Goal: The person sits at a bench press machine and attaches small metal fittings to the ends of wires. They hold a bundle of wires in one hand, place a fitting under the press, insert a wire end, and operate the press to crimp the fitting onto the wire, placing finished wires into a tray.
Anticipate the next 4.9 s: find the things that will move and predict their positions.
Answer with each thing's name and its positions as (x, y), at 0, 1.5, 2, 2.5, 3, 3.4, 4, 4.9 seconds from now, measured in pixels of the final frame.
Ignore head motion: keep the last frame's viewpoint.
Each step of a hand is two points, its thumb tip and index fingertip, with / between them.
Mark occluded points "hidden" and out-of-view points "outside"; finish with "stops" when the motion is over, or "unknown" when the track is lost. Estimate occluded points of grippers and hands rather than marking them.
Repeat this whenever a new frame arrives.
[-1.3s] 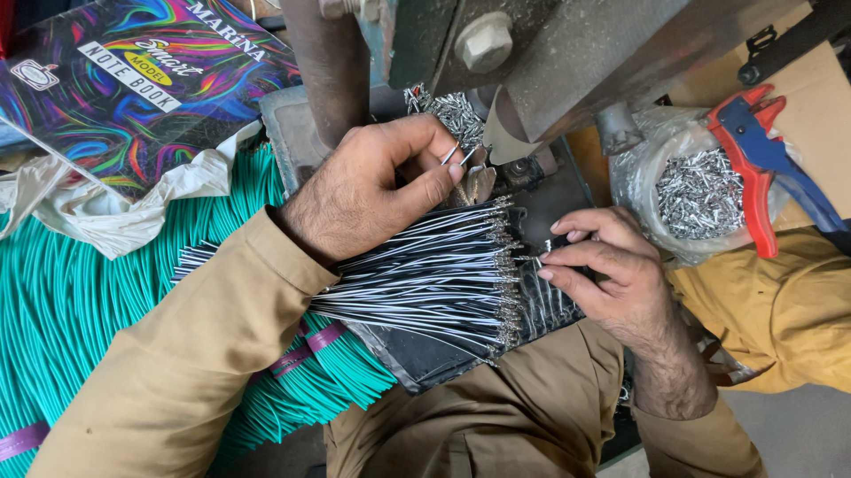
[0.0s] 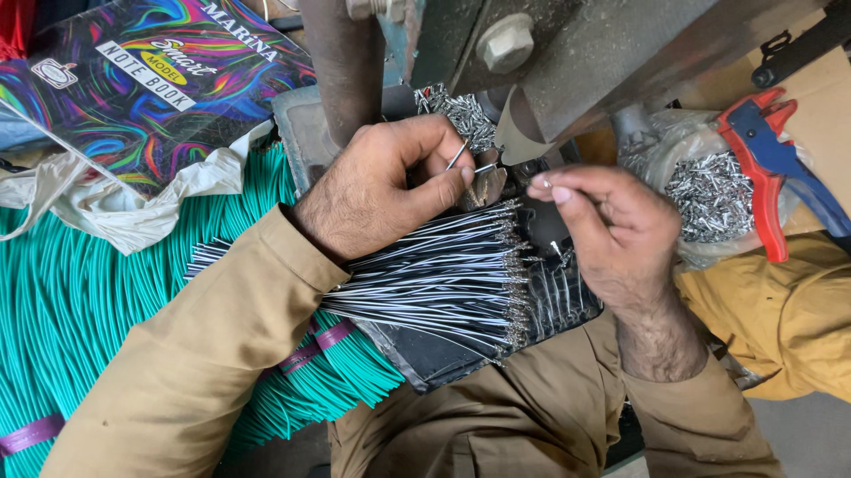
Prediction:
thin black-and-white wire: (483, 169) (491, 197) (486, 205) hidden hidden hidden hidden hidden
thin black-and-white wire: (459, 154) (460, 168) (474, 164) (484, 174) (478, 164) (483, 168) (485, 169) (492, 208)
small silver metal fitting: (545, 185) (520, 191) (519, 198) hidden hidden hidden hidden hidden
small silver metal fitting: hidden hidden (564, 250) (563, 204) (517, 228) (535, 164) (501, 166) (513, 201)
left hand: (468, 173)/(453, 175) (474, 199)/(469, 181) (471, 186)/(475, 183) (469, 197)/(479, 196) (479, 183)/(477, 183) (472, 185)/(469, 181) (469, 174)/(467, 174) (475, 208)/(476, 202)
right hand: (562, 192)/(558, 182) (584, 232)/(582, 214) (578, 246)/(582, 235) (575, 214)/(579, 204) (533, 237)/(531, 224) (551, 176)/(554, 166) (512, 166)/(511, 149) (566, 237)/(566, 215)

